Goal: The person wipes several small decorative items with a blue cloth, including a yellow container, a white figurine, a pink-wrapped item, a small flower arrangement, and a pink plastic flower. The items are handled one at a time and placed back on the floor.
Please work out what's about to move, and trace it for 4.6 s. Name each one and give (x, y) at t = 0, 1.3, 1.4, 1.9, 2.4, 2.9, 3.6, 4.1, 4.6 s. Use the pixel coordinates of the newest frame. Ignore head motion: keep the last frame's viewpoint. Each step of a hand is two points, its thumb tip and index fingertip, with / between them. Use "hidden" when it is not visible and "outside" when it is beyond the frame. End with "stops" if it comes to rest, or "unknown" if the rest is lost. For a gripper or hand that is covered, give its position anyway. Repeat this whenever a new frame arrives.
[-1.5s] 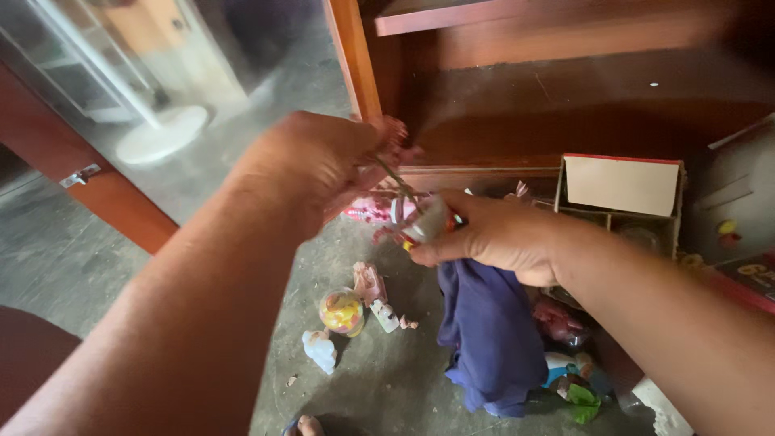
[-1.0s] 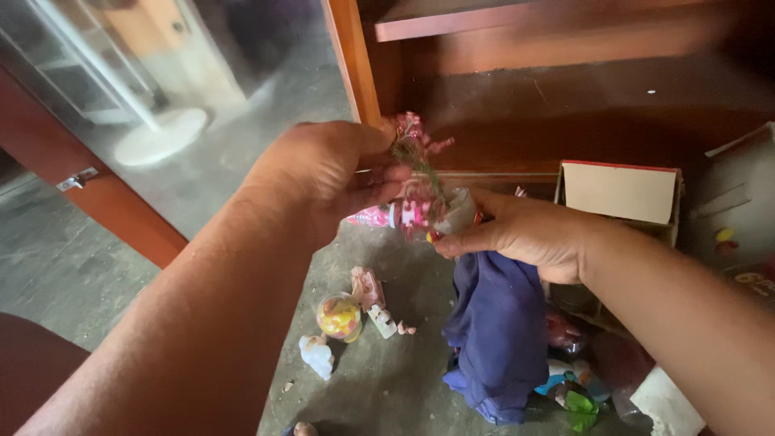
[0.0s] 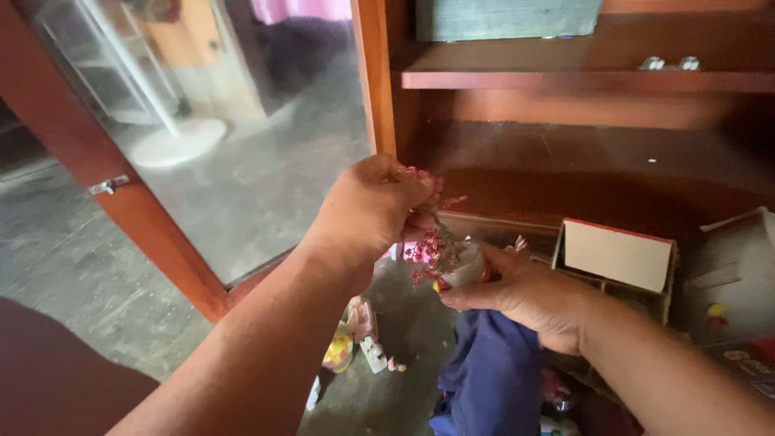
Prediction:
blue cloth: (490, 375) (488, 387) (486, 386) (484, 385) (486, 387) (486, 386) (484, 382) (479, 378) (482, 357)
small glass vase with pink flower sprig: (448, 240) (438, 233) (439, 231) (444, 229) (442, 229) (446, 228) (446, 218) (448, 211) (396, 213)
left hand: (431, 186)/(425, 188) (420, 180)/(422, 168) (420, 181)/(421, 168) (422, 169)/(435, 158) (422, 179)/(412, 138) (436, 174)/(433, 136) (395, 167)/(410, 140) (453, 185)/(452, 193) (412, 202)/(407, 201)
right hand: (443, 299)/(441, 272) (437, 290)/(425, 258) (440, 285)/(432, 259) (439, 281)/(433, 265) (441, 280)/(432, 272) (443, 278)/(433, 271) (448, 271)/(434, 263) (442, 265)/(429, 257) (469, 247)/(463, 239)

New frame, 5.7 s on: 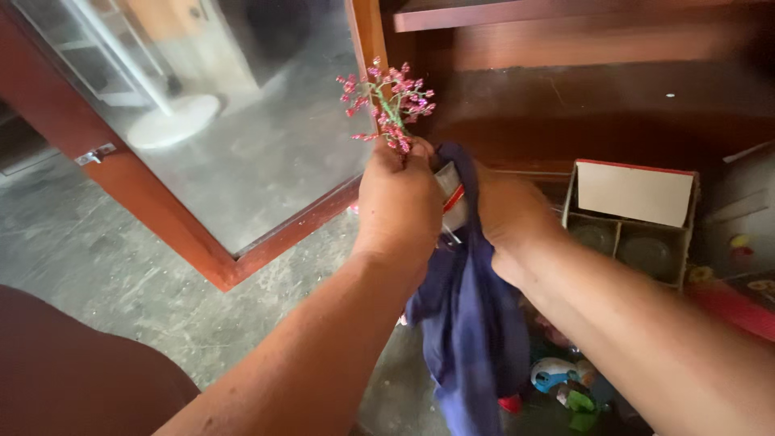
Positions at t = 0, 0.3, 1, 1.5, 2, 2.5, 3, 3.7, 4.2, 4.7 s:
blue cloth: (470, 309) (454, 299) (476, 309) (447, 302) (429, 277) (442, 288) (443, 300) (450, 306) stops
small glass vase with pink flower sprig: (412, 151) (433, 150) (422, 133) (418, 122) (361, 130) (420, 158) (421, 173) (421, 177) (415, 185) (427, 169)
left hand: (422, 146)/(431, 152) (432, 124)/(444, 131) (420, 118)/(410, 116) (420, 130)/(403, 81) (376, 141)/(372, 151) (426, 145)/(400, 131) (402, 81)/(384, 95) (405, 129)/(406, 109) (377, 134)/(403, 116) (418, 149)/(412, 150)
right hand: (462, 158)/(442, 170) (447, 165)/(430, 176) (475, 158)/(455, 180) (431, 167)/(414, 180) (423, 154)/(395, 166) (419, 174)/(408, 161) (429, 185)/(414, 165) (426, 191)/(410, 173) (423, 198)/(410, 179) (450, 147)/(426, 174)

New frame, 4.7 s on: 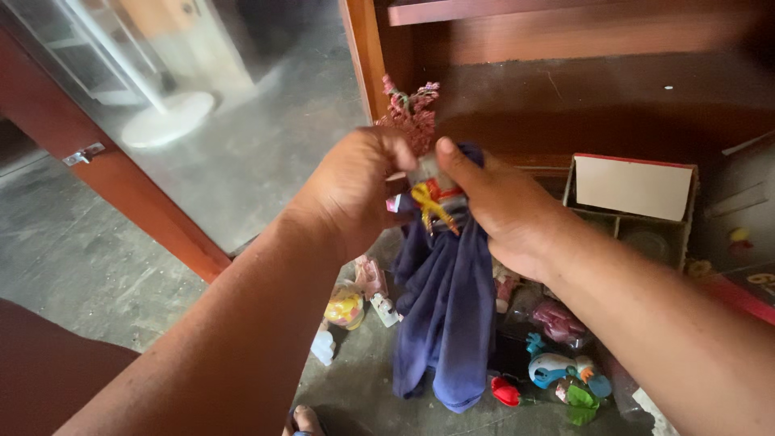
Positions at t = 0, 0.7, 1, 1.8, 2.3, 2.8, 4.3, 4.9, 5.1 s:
blue cloth: (444, 303) (452, 305) (453, 311) (478, 308) (474, 310) (480, 320) (523, 320) (519, 332) (509, 318)
small glass vase with pink flower sprig: (421, 163) (406, 164) (408, 184) (343, 291) (362, 316) (368, 315) (364, 292) stops
small pink basket wrapped in tulle: hidden hidden hidden hidden hidden hidden (522, 243) (483, 245) (479, 242)
left hand: (411, 143)/(405, 145) (404, 91)/(381, 111) (411, 155)/(400, 163) (346, 274)/(331, 260) (366, 297)/(355, 292) (370, 281)/(355, 273) (516, 252)/(505, 224) (507, 241)/(463, 244) (472, 214)/(453, 224)
right hand: (444, 141)/(420, 169) (433, 163)/(413, 180) (423, 176)/(410, 185) (481, 189)/(469, 206) (472, 198)/(459, 214) (484, 219)/(474, 241) (553, 236)/(536, 251) (570, 244)/(549, 255) (581, 217)/(560, 220)

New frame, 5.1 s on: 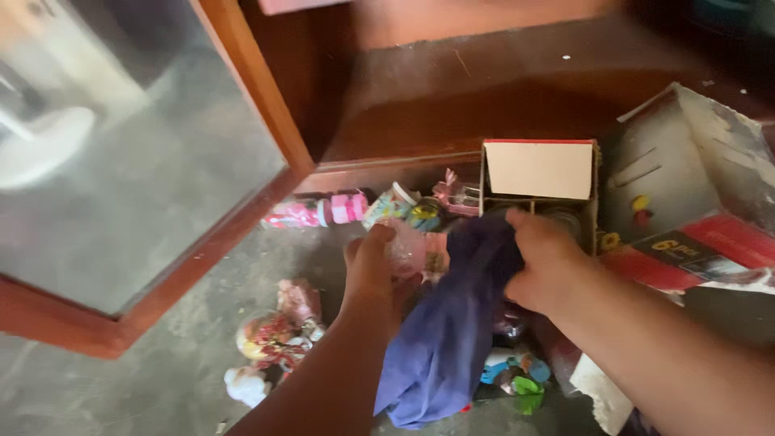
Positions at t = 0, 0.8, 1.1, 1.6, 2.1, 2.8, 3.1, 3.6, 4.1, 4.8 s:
blue cloth: (448, 327) (411, 367) (408, 355) (411, 288) (408, 359) (391, 314) (392, 348) (374, 349) (413, 339) (419, 367)
small pink basket wrapped in tulle: (409, 251) (392, 263) (372, 250) (320, 212) (344, 189) (328, 199) (314, 210) (312, 172) (395, 206) (381, 181)
left hand: (391, 228)/(379, 238) (405, 222)/(392, 222) (370, 222)/(372, 216) (277, 181)/(302, 188) (373, 201)/(346, 190) (294, 195)/(301, 206) (315, 229)/(340, 225) (297, 220)/(324, 211) (375, 162)/(382, 183) (389, 189)/(336, 187)
right hand: (503, 212)/(483, 218) (407, 213)/(391, 235) (396, 195)/(388, 210) (450, 165)/(420, 156) (373, 184)/(351, 182) (385, 180)/(365, 192) (365, 215)/(342, 200) (353, 180)/(318, 162) (415, 167)/(391, 177) (384, 186)/(358, 193)

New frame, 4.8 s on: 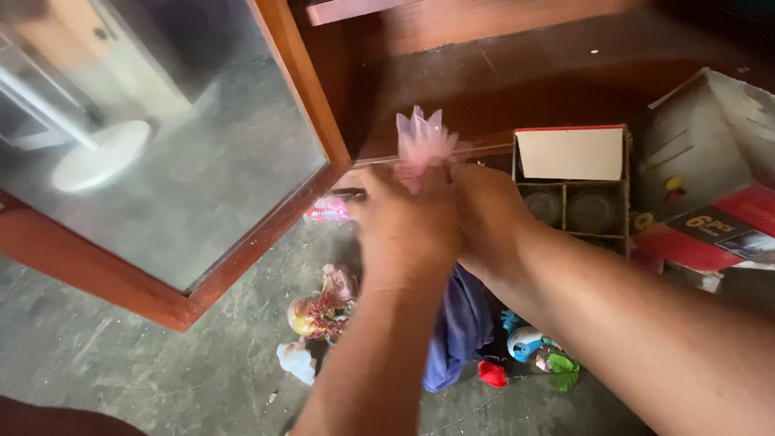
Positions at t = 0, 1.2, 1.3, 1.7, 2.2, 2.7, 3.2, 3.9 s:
blue cloth: (458, 321) (439, 289) (438, 289) (448, 256) (446, 296) (433, 298) (430, 279) (419, 318)
small pink basket wrapped in tulle: (421, 157) (377, 140) (375, 134) (365, 157) (400, 166) (365, 149) (320, 151) (289, 160)
left hand: (429, 164)/(380, 165) (365, 142)/(373, 156) (360, 145)/(376, 164) (328, 132)/(376, 140) (363, 132)/(407, 152) (333, 145)/(304, 156) (312, 143)/(319, 143) (296, 168)/(306, 163)
right hand: (425, 162)/(402, 167) (387, 172)/(392, 177) (385, 163)/(382, 164) (458, 107)/(436, 112) (403, 128)/(395, 132) (387, 153)/(374, 153) (399, 134)/(379, 140) (359, 176)/(350, 185)

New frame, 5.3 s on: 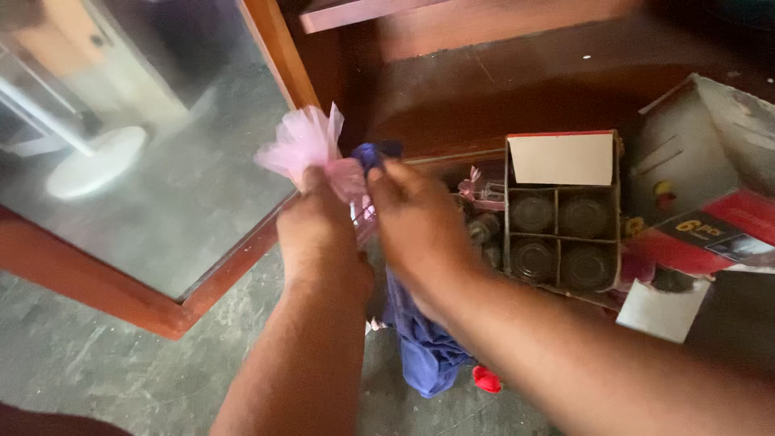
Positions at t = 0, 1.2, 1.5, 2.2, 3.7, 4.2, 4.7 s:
blue cloth: (418, 333) (424, 302) (420, 298) (412, 329) (420, 297) (423, 314) (440, 287)
small pink basket wrapped in tulle: (327, 170) (365, 196) (347, 188) (337, 170) (339, 178) (381, 182) (343, 232)
left hand: (314, 153)/(339, 173) (347, 187)/(352, 200) (366, 146)/(359, 157) (338, 167)/(364, 160) (344, 157)/(363, 164) (371, 185)/(376, 175) (340, 246)/(331, 239)
right hand: (370, 172)/(344, 176) (407, 168)/(385, 172) (404, 158)/(385, 166) (372, 153)/(352, 139) (396, 167)/(393, 171) (403, 175)/(373, 185) (464, 178)/(445, 183)

